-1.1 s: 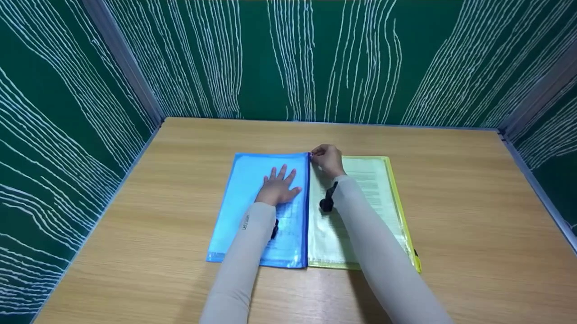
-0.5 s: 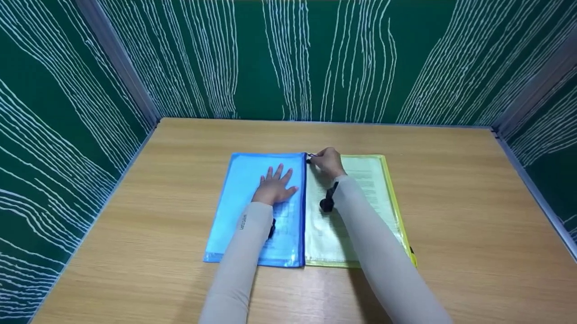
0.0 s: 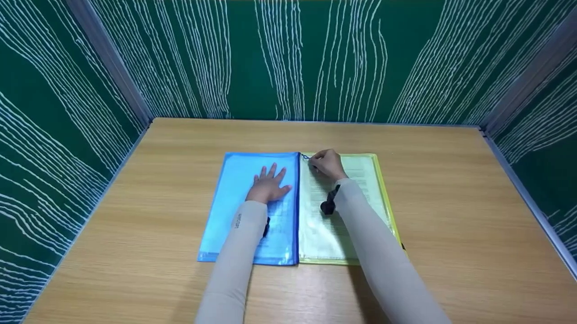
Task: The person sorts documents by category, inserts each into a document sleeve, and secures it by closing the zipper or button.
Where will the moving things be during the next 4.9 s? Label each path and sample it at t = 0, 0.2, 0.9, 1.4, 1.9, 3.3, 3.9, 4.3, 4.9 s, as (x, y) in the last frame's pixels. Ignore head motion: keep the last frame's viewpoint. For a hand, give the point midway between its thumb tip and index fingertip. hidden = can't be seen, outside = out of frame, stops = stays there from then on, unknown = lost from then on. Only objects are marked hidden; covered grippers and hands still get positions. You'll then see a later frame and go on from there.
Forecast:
right hand: (322, 161) (323, 162) (322, 167) (324, 172) (324, 176) (324, 192) (325, 203) (326, 209) (329, 225)

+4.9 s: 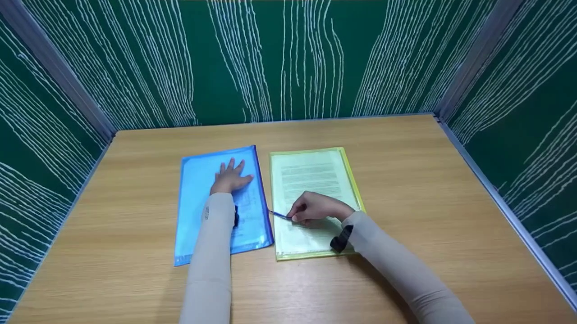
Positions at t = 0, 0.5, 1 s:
right hand: (303, 219) (309, 234) (315, 247)

